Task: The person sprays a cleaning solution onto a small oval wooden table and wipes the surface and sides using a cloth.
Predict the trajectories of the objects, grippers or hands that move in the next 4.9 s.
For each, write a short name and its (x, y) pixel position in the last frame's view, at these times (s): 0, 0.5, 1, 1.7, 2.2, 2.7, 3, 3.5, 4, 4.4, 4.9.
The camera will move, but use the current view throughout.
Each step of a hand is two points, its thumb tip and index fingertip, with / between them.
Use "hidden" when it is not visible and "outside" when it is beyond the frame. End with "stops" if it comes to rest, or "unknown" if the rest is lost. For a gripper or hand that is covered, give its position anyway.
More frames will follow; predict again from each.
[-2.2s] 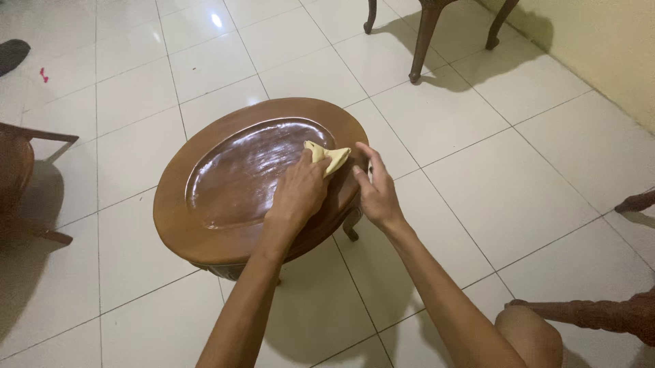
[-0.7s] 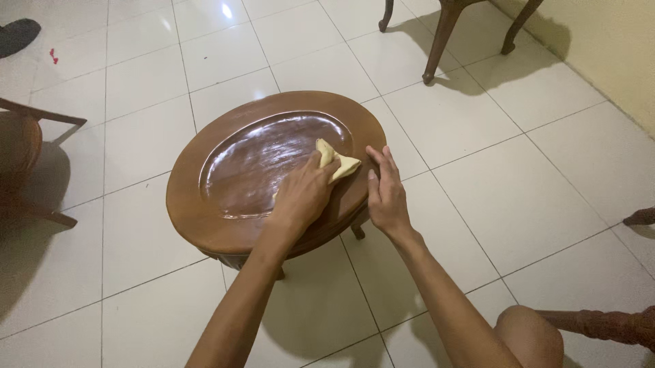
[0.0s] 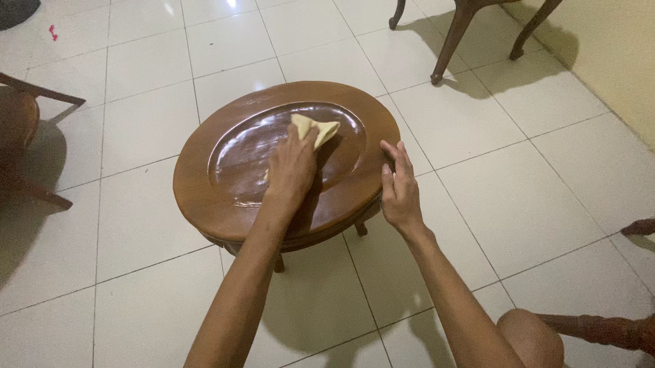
pale yellow cloth: (309, 131) (332, 168) (326, 141) (301, 162) (320, 170) (269, 139) (275, 157) (300, 184) (281, 157) (252, 167) (278, 184)
left hand: (307, 151)/(314, 132) (324, 188)/(337, 166) (319, 158)/(332, 137) (295, 179)/(302, 163) (309, 186)/(322, 168) (264, 153)/(272, 136) (268, 173)/(276, 156) (282, 201)/(299, 183) (271, 178)/(282, 156) (253, 182)/(251, 175) (264, 202)/(280, 185)
right hand: (386, 167)/(384, 145) (390, 168)/(384, 146) (390, 167)/(385, 146) (392, 167)/(388, 144) (393, 168)/(389, 143) (393, 167)/(389, 144) (393, 168)/(389, 144) (393, 167)/(388, 143) (340, 180)/(338, 156) stops

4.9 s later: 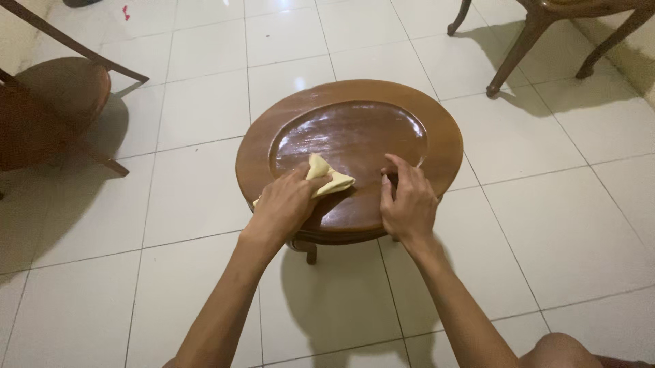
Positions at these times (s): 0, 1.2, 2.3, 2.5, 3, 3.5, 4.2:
pale yellow cloth: (325, 178) (303, 179) (303, 191) (313, 194) (251, 160) (244, 122) (261, 148)
left hand: (310, 193)/(326, 179) (292, 198)/(307, 179) (300, 210)/(301, 203) (307, 212)/(313, 198) (254, 181)/(253, 156) (250, 133)/(246, 119) (267, 171)/(261, 145)
right hand: (387, 179)/(389, 156) (386, 182)/(390, 160) (382, 186)/(389, 163) (376, 187)/(384, 165) (354, 186)/(368, 165) (354, 184)/(369, 166) (350, 174)/(369, 159)

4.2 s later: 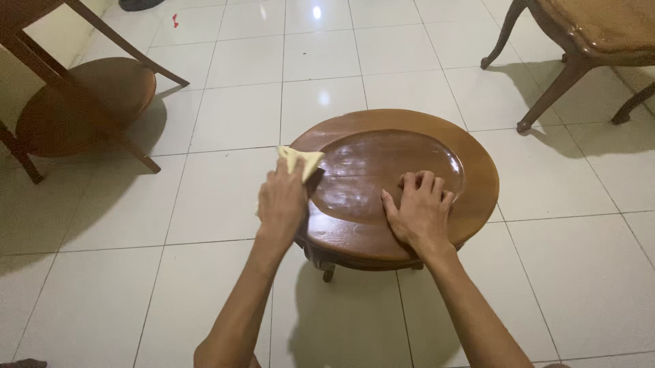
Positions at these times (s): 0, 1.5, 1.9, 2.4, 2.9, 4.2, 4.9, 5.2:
pale yellow cloth: (298, 163) (307, 136) (320, 113) (348, 129) (318, 167) (357, 178) (350, 139) (365, 131)
left hand: (301, 185)/(298, 160) (308, 151)/(308, 132) (324, 127)/(321, 116) (347, 146)/(349, 130) (318, 190)/(319, 170) (353, 193)/(358, 175) (352, 154)/(354, 136) (366, 145)/(366, 128)
right hand: (383, 196)/(402, 182) (384, 195)/(405, 184) (383, 195)/(405, 183) (385, 193)/(408, 181) (387, 194)/(409, 183) (407, 184)/(413, 184) (437, 186)/(445, 179) (436, 184)/(447, 175)

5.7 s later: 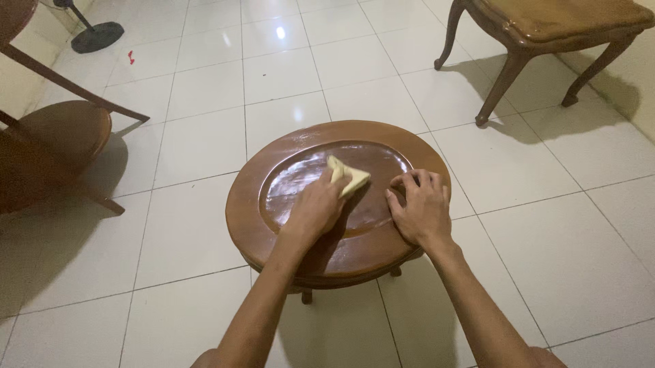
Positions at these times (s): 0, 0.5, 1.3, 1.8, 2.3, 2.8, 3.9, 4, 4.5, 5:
pale yellow cloth: (344, 177) (328, 171) (350, 141) (367, 174) (342, 160) (351, 145) (359, 172) (356, 166) (370, 148) (399, 159)
left hand: (341, 195)/(349, 179) (321, 185)/(330, 170) (354, 155)/(353, 139) (360, 192)/(370, 173) (338, 174)/(346, 159) (354, 158)/(356, 147) (354, 184)/(360, 169) (351, 178)/(359, 165) (370, 160)/(370, 149) (397, 176)/(399, 162)
right hand: (389, 193)/(395, 186) (390, 193)/(396, 187) (388, 190)/(395, 185) (392, 190)/(398, 182) (392, 190)/(394, 185) (391, 190)/(395, 185) (412, 186)/(423, 176) stops

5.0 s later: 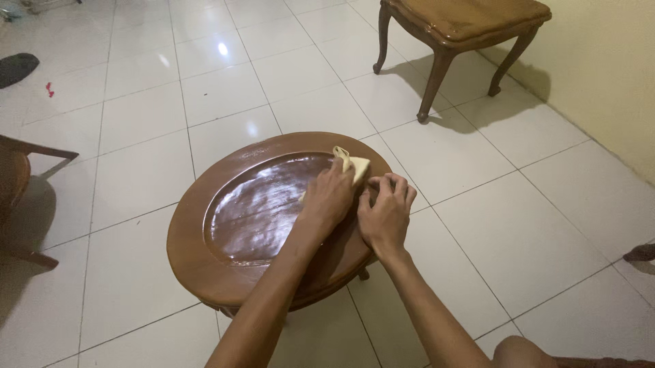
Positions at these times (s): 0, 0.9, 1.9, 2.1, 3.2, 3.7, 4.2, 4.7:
pale yellow cloth: (349, 167) (310, 160) (354, 196) (361, 185) (350, 150) (367, 161) (314, 131) (336, 153)
left hand: (350, 184)/(350, 170) (309, 172)/(312, 156) (350, 214)/(358, 194) (351, 209)/(361, 184) (340, 165)/(349, 148) (358, 171)/(368, 156) (313, 144)/(316, 130) (329, 169)/(337, 150)
right hand: (365, 193)/(372, 184) (378, 194)/(381, 178) (378, 198)/(385, 177) (384, 194)/(393, 174) (383, 188)/(405, 176) (381, 188)/(402, 175) (381, 190)/(402, 176) (353, 191)/(364, 171)

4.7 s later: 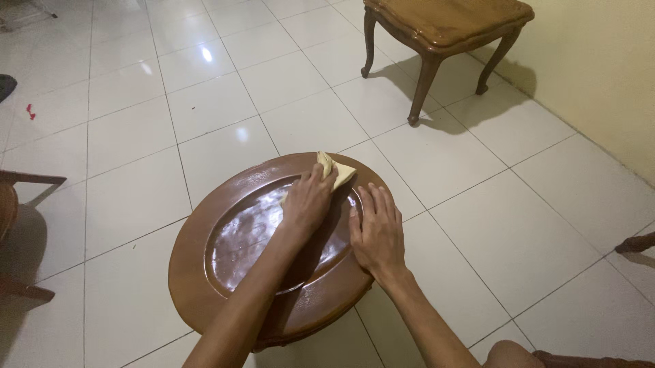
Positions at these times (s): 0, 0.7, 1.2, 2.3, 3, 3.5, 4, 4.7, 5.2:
pale yellow cloth: (333, 171) (258, 156) (308, 168) (270, 173) (207, 193) (223, 199) (185, 216) (262, 271) (319, 268)
left hand: (326, 187)/(333, 167) (265, 168)/(261, 157) (303, 183)/(309, 161) (266, 194)/(269, 170) (213, 209)/(210, 192) (229, 217)/(223, 196) (195, 227)/(188, 209) (266, 298)/(261, 264) (318, 301)/(314, 259)

